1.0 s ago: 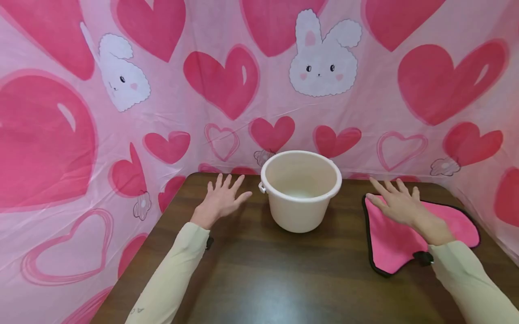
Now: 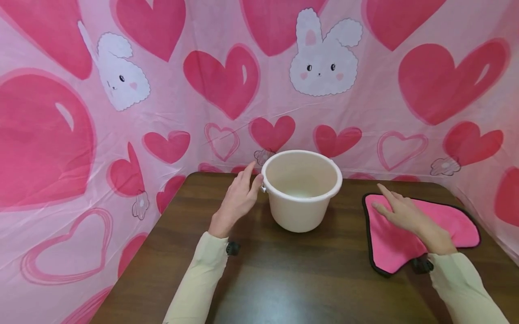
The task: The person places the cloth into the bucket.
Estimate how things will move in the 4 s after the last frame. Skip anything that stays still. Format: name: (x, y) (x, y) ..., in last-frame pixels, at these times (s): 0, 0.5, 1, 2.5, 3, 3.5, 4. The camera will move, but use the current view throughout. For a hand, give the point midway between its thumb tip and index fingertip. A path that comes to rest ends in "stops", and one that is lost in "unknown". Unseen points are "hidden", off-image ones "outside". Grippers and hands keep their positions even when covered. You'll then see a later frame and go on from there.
pink cloth with black trim: (410, 231) (410, 231) (410, 231) (384, 203) (378, 184) (371, 170) (355, 152)
left hand: (259, 169) (267, 167) (269, 172) stops
right hand: (378, 196) (385, 220) (384, 233) (391, 193) (396, 173) (395, 153) (381, 135)

